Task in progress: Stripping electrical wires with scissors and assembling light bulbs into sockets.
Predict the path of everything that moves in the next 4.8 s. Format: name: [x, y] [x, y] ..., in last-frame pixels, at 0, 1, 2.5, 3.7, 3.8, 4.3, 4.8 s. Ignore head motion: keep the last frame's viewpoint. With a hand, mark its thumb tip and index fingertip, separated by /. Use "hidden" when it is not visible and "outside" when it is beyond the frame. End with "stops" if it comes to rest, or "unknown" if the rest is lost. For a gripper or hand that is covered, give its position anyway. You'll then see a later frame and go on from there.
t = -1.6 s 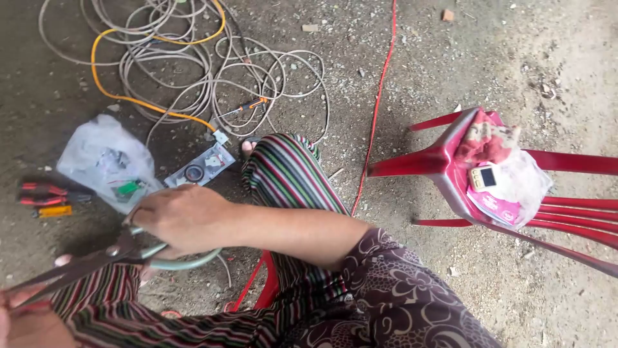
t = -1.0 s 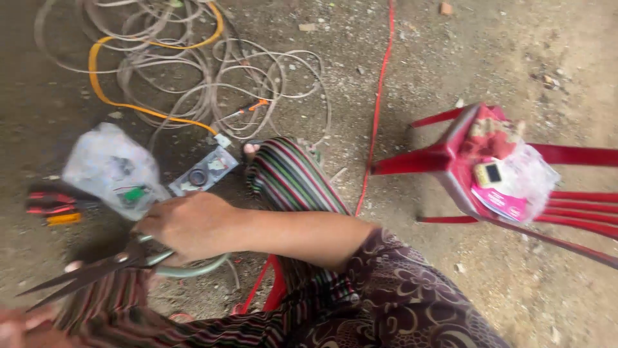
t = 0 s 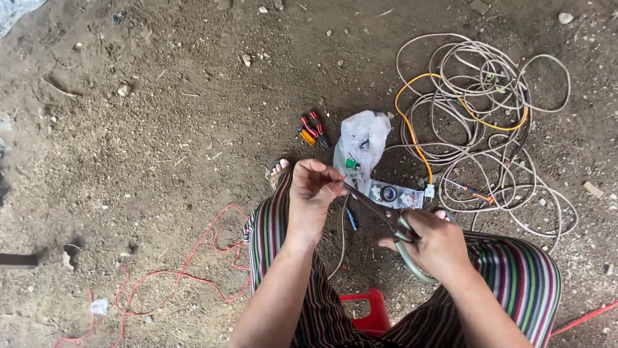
large scissors with pale green handles: [394, 221] [393, 218] [394, 233] [426, 230] [427, 230] [433, 282] [427, 269]
thin red electrical wire: [343, 184] [343, 183] [338, 187] [360, 219] [360, 227] [354, 327] [214, 343]
left hand: [340, 181]/[321, 170] [339, 184]/[322, 172] [337, 186]/[336, 192] [356, 227]/[356, 224] [355, 233]/[357, 230] [350, 322]/[351, 321] [361, 318]/[364, 311]
right hand: [385, 239]/[406, 233] [386, 236]/[407, 229] [383, 242]/[400, 240] [416, 241]/[453, 228] [418, 241]/[455, 228] [429, 259]/[450, 248] [429, 274]/[459, 236]

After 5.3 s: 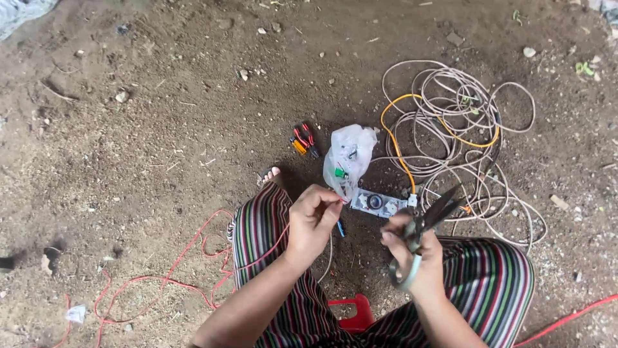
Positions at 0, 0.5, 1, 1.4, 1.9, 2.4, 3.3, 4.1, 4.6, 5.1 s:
large scissors with pale green handles: [415, 230] [393, 200] [388, 205] [391, 203] [375, 240] [377, 238] [379, 239] [397, 187] [383, 181] [432, 172]
thin red electrical wire: [342, 201] [354, 201] [357, 206] [357, 205] [334, 187] [335, 185] [335, 187] [342, 192] [346, 197] [339, 189]
left hand: [337, 207]/[339, 203] [346, 198]/[351, 200] [349, 204]/[355, 207] [349, 204]/[353, 204] [330, 195]/[330, 188] [328, 195]/[329, 187] [329, 196]/[327, 190] [336, 193]/[339, 197] [342, 198]/[344, 201] [336, 193]/[339, 197]
right hand: [385, 241]/[393, 224] [361, 210]/[370, 192] [365, 208]/[371, 193] [366, 202]/[374, 188] [357, 254]/[381, 246] [361, 251]/[384, 249] [361, 252]/[386, 251] [361, 211]/[374, 185] [349, 201]/[362, 177] [392, 189]/[408, 168]

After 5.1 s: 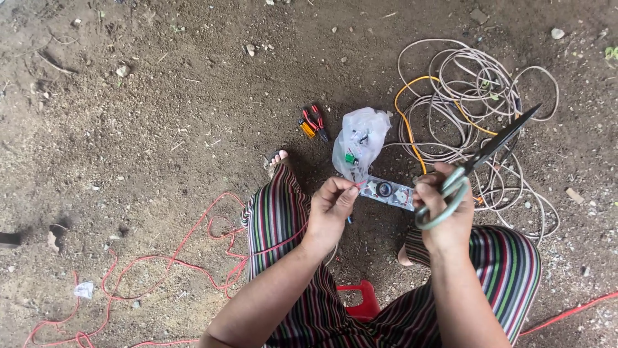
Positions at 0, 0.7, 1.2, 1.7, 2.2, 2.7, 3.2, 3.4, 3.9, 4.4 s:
large scissors with pale green handles: [463, 171] [400, 189] [412, 180] [389, 194] [392, 195] [394, 194] [421, 179] [402, 189] [390, 189] [387, 185]
thin red electrical wire: [357, 186] [367, 198] [369, 199] [365, 193] [366, 194] [368, 195] [368, 197] [365, 187] [368, 191] [360, 198]
left hand: [355, 190]/[357, 194] [372, 204]/[368, 201] [371, 203]/[369, 202] [366, 196]/[364, 199] [367, 199]/[366, 200] [367, 199]/[366, 203] [368, 201]/[367, 203] [366, 193]/[365, 198] [365, 195]/[366, 200] [359, 200]/[358, 203]
right hand: [416, 188]/[435, 166] [378, 200]/[390, 177] [385, 197]/[391, 177] [373, 203]/[381, 192] [373, 202]/[382, 187] [376, 203]/[386, 187] [390, 188]/[403, 176] [375, 196]/[388, 179] [373, 200]/[381, 181] [369, 196]/[369, 186]

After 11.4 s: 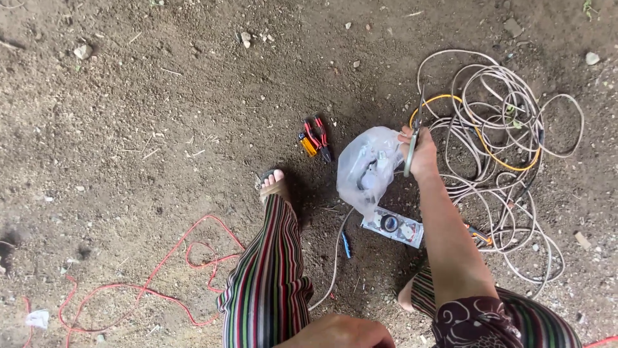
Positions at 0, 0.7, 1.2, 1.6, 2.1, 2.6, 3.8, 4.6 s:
large scissors with pale green handles: [416, 130] [469, 238] [443, 259] [463, 260] [483, 271] [413, 285] [414, 289] [415, 295]
thin red electrical wire: [145, 288] [377, 286] [402, 259] [412, 255] [398, 251] [362, 245] [369, 249] [366, 253]
left hand: outside [386, 265]/[388, 250] [399, 265]/[397, 253] [416, 259]/[414, 251] [396, 265]/[397, 263] [355, 255]/[360, 252] [358, 260]/[365, 257] [357, 260]/[357, 266]
right hand: [407, 149]/[412, 132] [424, 259]/[429, 234] [410, 265]/[424, 249] [425, 263]/[440, 252] [448, 287]/[444, 266] [404, 321]/[421, 303] [398, 316]/[421, 303] [398, 318]/[422, 318]

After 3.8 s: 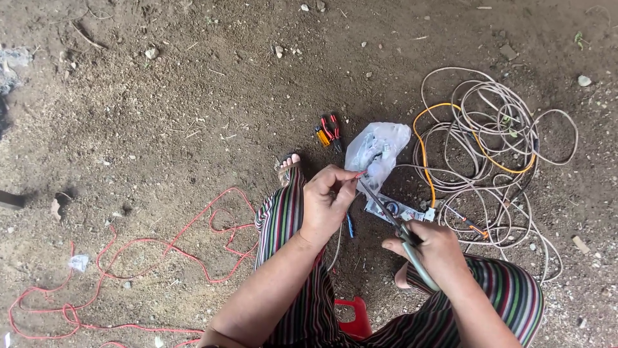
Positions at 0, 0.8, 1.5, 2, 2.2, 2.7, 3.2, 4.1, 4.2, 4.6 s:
large scissors with pale green handles: [400, 229] [399, 230] [398, 230] [398, 230] [398, 228] [406, 216] [415, 213] [400, 218] [398, 216] [424, 207]
thin red electrical wire: [359, 175] [356, 177] [356, 176] [356, 176] [355, 176] [359, 179] [361, 190] [334, 202] [342, 173] [374, 186]
left hand: [351, 186]/[355, 179] [349, 183]/[349, 187] [347, 185]/[347, 186] [348, 181]/[347, 187] [348, 179]/[347, 185] [353, 182]/[354, 186] [356, 193]/[358, 200] [348, 198]/[353, 200] [340, 178]/[344, 176] [368, 189]/[369, 191]
right hand: [385, 250]/[406, 243] [384, 248]/[405, 250] [382, 248]/[403, 247] [387, 245]/[405, 244] [385, 247]/[403, 242] [397, 232]/[421, 221] [405, 231]/[433, 212] [391, 241]/[407, 211] [385, 240]/[402, 212] [402, 203]/[411, 191]

